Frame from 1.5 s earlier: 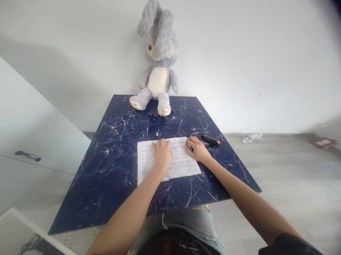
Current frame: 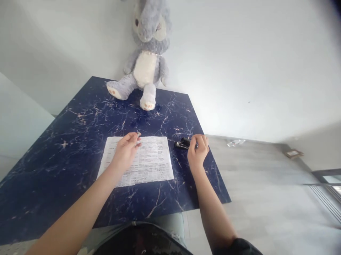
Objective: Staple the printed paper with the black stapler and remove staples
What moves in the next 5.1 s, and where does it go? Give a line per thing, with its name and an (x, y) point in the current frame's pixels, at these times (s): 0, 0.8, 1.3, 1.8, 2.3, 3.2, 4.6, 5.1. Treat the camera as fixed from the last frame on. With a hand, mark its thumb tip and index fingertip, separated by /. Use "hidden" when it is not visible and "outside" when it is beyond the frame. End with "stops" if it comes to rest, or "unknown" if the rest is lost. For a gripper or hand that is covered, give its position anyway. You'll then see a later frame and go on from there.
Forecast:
black stapler: (184, 144) (191, 146) (158, 144) (152, 147) (151, 148) (152, 150) (154, 141) (152, 143)
left hand: (138, 136)/(137, 137) (145, 142)/(144, 148) (145, 141)/(149, 143) (146, 141)/(149, 142) (142, 140)/(146, 142) (144, 141)/(148, 143) (131, 136)/(135, 136) (127, 135)/(135, 134)
right hand: (195, 139)/(190, 141) (200, 136)/(194, 142) (164, 129)/(160, 141) (153, 148)/(155, 145) (152, 148)/(153, 144) (155, 148)/(152, 140) (166, 135)/(161, 137) (159, 147)/(157, 141)

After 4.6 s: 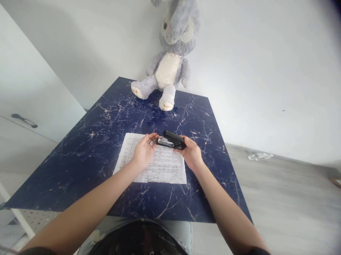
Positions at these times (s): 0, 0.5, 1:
right hand: (185, 137)/(178, 138) (176, 148)/(175, 142) (182, 144)/(182, 138)

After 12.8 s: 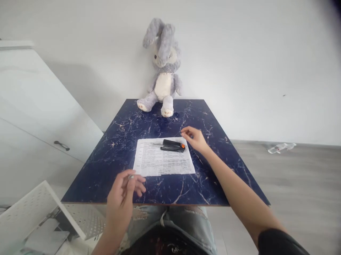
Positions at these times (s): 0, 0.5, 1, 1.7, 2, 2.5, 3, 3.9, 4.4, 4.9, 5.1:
black stapler: (173, 146) (172, 145) (169, 146) (171, 144) (172, 143) (172, 143) (172, 144) (175, 141) (176, 140) (181, 138) (178, 141)
small strip of staples: (132, 177) hidden hidden (153, 130) (153, 133) (152, 133) (147, 132) stops
left hand: (134, 177)/(134, 172) (145, 125)/(145, 129) (148, 130)/(149, 132) (153, 132)/(152, 134) (151, 131)/(152, 130) (155, 135)/(155, 133) (149, 133)/(151, 132) (165, 140)/(166, 139) (166, 142)/(166, 141) (163, 139)/(165, 137) (165, 145)/(165, 138)
right hand: (183, 132)/(182, 132) (173, 145)/(171, 143) (173, 147)/(170, 145) (173, 147)/(171, 143) (173, 147)/(172, 143) (173, 147)/(172, 144) (173, 148)/(172, 144) (177, 144)/(176, 140) (177, 143)/(176, 139) (180, 140)/(180, 136) (178, 145)/(178, 141)

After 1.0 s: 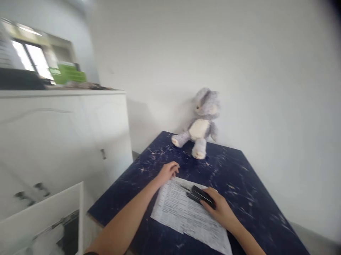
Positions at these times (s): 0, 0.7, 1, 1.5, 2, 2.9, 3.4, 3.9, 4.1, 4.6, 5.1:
black stapler: (201, 196) (204, 194) (204, 193) (204, 193) (204, 194) (208, 192) (209, 191) (216, 190) (212, 194) (207, 199) (212, 192)
small strip of staples: hidden (184, 169) (182, 172) (182, 172) (176, 168) stops
left hand: (179, 167)/(179, 169) (183, 170)/(181, 172) (181, 169)/(182, 168) (183, 174)/(185, 172) (178, 169)/(179, 169) (195, 185)/(197, 184) (195, 188)/(196, 187) (193, 183)/(196, 182) (195, 192)/(196, 183) (198, 201)/(199, 189) (176, 169)/(175, 167)
right hand: (204, 199)/(201, 194) (204, 199)/(202, 192) (205, 199)/(203, 193) (204, 199)/(203, 194) (204, 200)/(203, 193) (210, 196)/(209, 191) (210, 195)/(209, 190) (214, 192)/(214, 187) (212, 199)/(211, 192) (206, 203)/(205, 196) (211, 195)/(212, 191)

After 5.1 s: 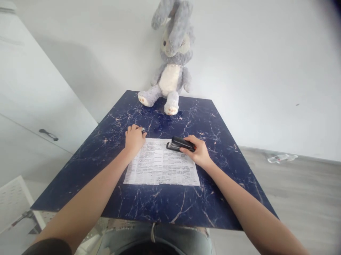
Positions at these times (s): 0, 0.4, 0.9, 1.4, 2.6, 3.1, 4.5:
black stapler: (182, 145) (171, 157) (175, 158) (175, 158) (172, 156) (199, 139) (183, 149)
small strip of staples: (143, 130) (150, 127) (179, 148) (202, 134) (201, 129) stops
printed paper: (162, 162) (162, 162) (162, 162) (162, 162) (160, 165) (156, 161) (143, 161)
left hand: (145, 132)/(144, 129) (151, 129)/(152, 131) (173, 152)/(182, 149) (151, 131)/(153, 133) (162, 141)/(161, 142) (156, 137)/(156, 141) (170, 164)/(180, 157)
right hand: (181, 148)/(182, 143) (171, 163)/(170, 154) (180, 153)/(178, 152) (207, 133)/(204, 133) (172, 158)/(170, 144) (199, 141)/(198, 135) (183, 145)/(181, 149)

